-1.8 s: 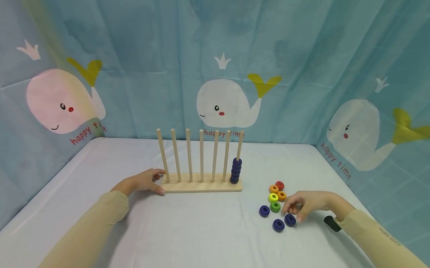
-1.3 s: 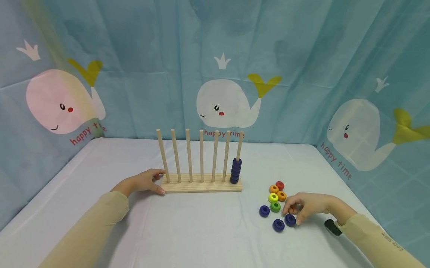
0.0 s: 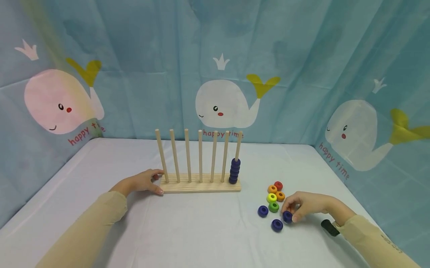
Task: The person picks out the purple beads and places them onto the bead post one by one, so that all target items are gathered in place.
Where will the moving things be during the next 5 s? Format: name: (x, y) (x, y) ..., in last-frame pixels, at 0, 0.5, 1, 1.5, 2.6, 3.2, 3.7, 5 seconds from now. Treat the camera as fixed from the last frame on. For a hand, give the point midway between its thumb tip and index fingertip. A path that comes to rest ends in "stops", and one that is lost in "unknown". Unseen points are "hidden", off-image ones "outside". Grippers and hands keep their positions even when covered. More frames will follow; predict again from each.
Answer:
purple wooden bead: (287, 217) (288, 205) (284, 196) (280, 187) (267, 163) (262, 150) (259, 143) (244, 129)
right hand: (286, 220) (285, 208) (281, 198) (277, 189) (265, 164) (261, 152) (257, 144) (243, 131)

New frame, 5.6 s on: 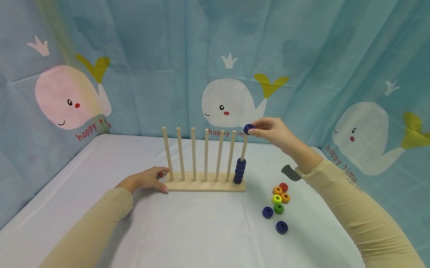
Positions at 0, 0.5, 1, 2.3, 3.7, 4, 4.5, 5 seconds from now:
purple wooden bead: (249, 129) (243, 157) stops
right hand: (247, 131) (246, 130) (253, 137) (267, 186) (278, 210) (279, 215) (282, 224) (281, 227)

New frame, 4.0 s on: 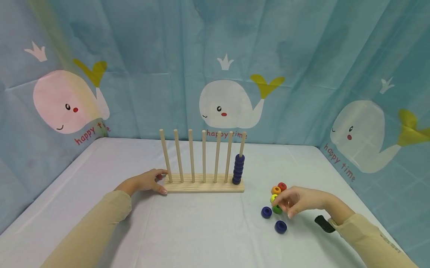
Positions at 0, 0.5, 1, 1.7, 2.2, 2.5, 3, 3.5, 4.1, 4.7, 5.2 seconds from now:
purple wooden bead: (281, 227) (281, 227) (281, 227) (281, 227) (280, 227) (281, 227) (281, 227) (280, 216) (275, 197) (273, 182) (270, 172)
right hand: (278, 214) (280, 223) (280, 227) (278, 229) (278, 231) (279, 231) (278, 231) (278, 219) (272, 199) (270, 185) (267, 174)

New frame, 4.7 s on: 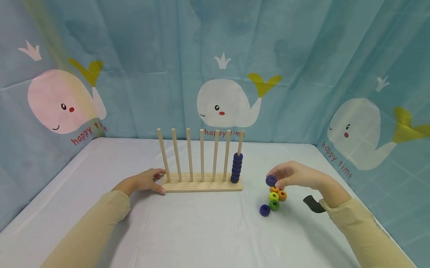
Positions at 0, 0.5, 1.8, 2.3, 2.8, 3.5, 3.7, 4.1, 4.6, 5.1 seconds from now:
purple wooden bead: (271, 180) (269, 170) (262, 147) (259, 140) (255, 134) (247, 129) (246, 128) (244, 129) (243, 130) (239, 152)
right hand: (268, 184) (265, 173) (260, 148) (257, 143) (252, 136) (243, 131) (242, 131) (240, 131) (239, 131) (245, 134)

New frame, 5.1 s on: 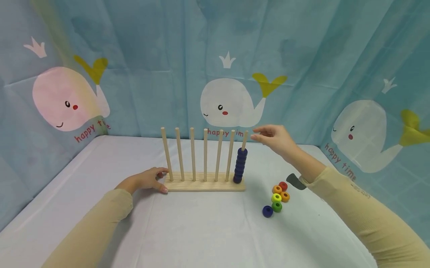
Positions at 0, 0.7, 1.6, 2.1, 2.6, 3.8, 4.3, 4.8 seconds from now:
purple wooden bead: (267, 211) (267, 211) (267, 211) (267, 211) (267, 211) (267, 211) (266, 207) (266, 200)
right hand: (249, 135) (262, 150) (261, 187) (260, 202) (261, 208) (263, 217) (262, 212) (261, 205)

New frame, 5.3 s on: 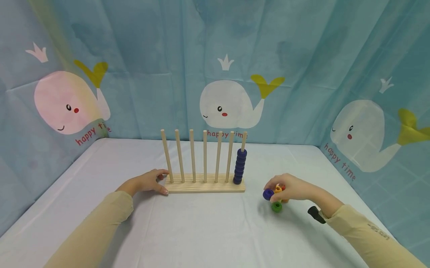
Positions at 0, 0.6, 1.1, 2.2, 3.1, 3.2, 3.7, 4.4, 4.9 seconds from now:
purple wooden bead: (268, 194) (266, 190) (265, 178) (264, 155) (260, 142) (259, 141) (257, 136) (252, 131) (248, 130)
right hand: (263, 198) (261, 191) (259, 179) (260, 154) (257, 141) (256, 140) (254, 135) (249, 130) (245, 128)

